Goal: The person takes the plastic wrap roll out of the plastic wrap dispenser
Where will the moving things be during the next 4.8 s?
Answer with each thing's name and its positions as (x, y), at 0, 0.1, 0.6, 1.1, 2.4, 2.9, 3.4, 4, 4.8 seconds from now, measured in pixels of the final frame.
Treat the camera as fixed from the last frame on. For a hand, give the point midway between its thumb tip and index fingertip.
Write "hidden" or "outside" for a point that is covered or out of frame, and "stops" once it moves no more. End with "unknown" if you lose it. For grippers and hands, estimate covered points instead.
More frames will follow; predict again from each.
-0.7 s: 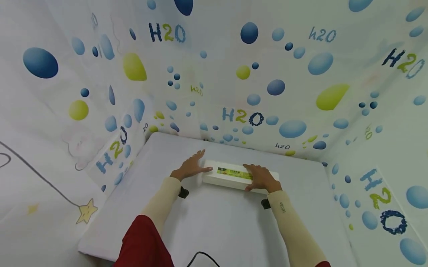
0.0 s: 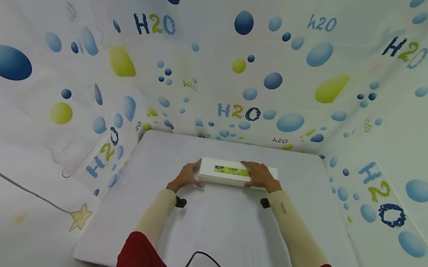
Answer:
white dispenser lid with green label: (239, 172) (239, 172) (238, 172) (238, 172) (243, 170) (246, 167) (251, 166) (255, 166) (258, 164)
right hand: (238, 174) (238, 174) (238, 174) (238, 173) (241, 172) (245, 169) (248, 169) (252, 169) (254, 167)

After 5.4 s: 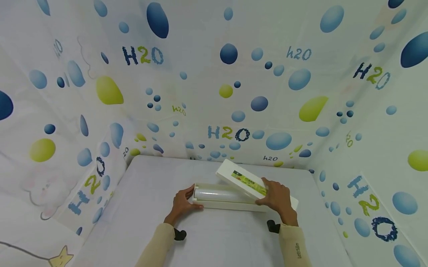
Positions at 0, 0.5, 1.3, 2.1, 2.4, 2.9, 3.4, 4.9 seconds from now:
white dispenser lid with green label: (257, 187) (259, 187) (265, 187) (271, 188) (273, 188) (274, 189) (277, 189) (282, 191)
right hand: (253, 190) (255, 189) (260, 191) (266, 191) (268, 192) (270, 192) (272, 192) (277, 195)

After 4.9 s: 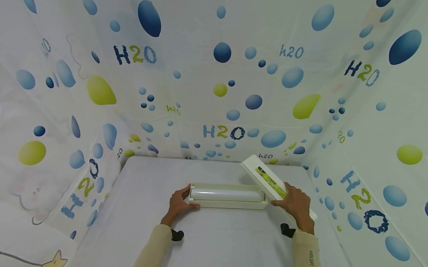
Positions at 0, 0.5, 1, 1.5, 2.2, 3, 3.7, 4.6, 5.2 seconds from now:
white dispenser lid with green label: (278, 188) (279, 188) (281, 191) (284, 192) (285, 193) (289, 196) (290, 197) (292, 199) (293, 200)
right hand: (273, 192) (275, 193) (275, 195) (278, 195) (280, 196) (284, 198) (285, 199) (287, 202) (287, 203)

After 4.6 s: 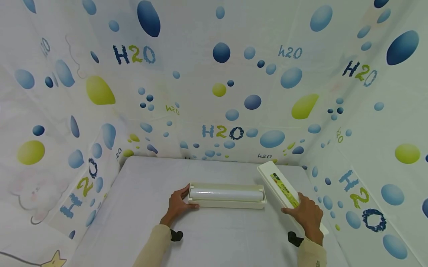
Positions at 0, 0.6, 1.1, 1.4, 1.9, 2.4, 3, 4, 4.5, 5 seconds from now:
white dispenser lid with green label: (291, 199) (292, 200) (292, 200) (292, 201) (292, 202) (292, 203) (292, 205) (292, 207) stops
right hand: (286, 201) (286, 203) (286, 203) (286, 204) (286, 205) (286, 207) (286, 208) (286, 211) stops

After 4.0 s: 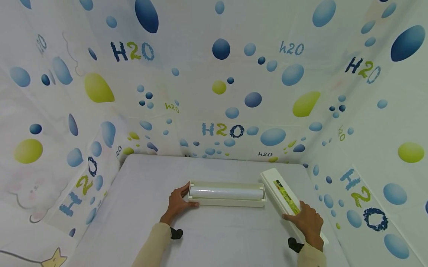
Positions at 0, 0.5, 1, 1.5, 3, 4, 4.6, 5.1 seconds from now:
white dispenser lid with green label: (292, 205) (292, 207) (292, 208) (292, 209) (291, 214) stops
right hand: (286, 210) (285, 211) (286, 212) (286, 213) (284, 218) stops

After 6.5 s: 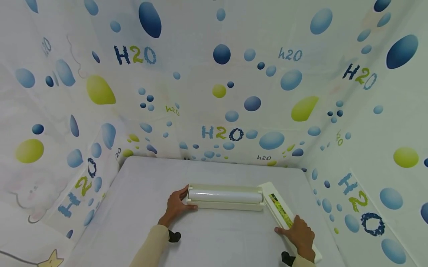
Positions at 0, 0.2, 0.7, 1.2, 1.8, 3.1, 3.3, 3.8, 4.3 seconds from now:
right hand: (279, 227) (281, 226) (285, 196) (272, 175) (254, 165) (243, 197) stops

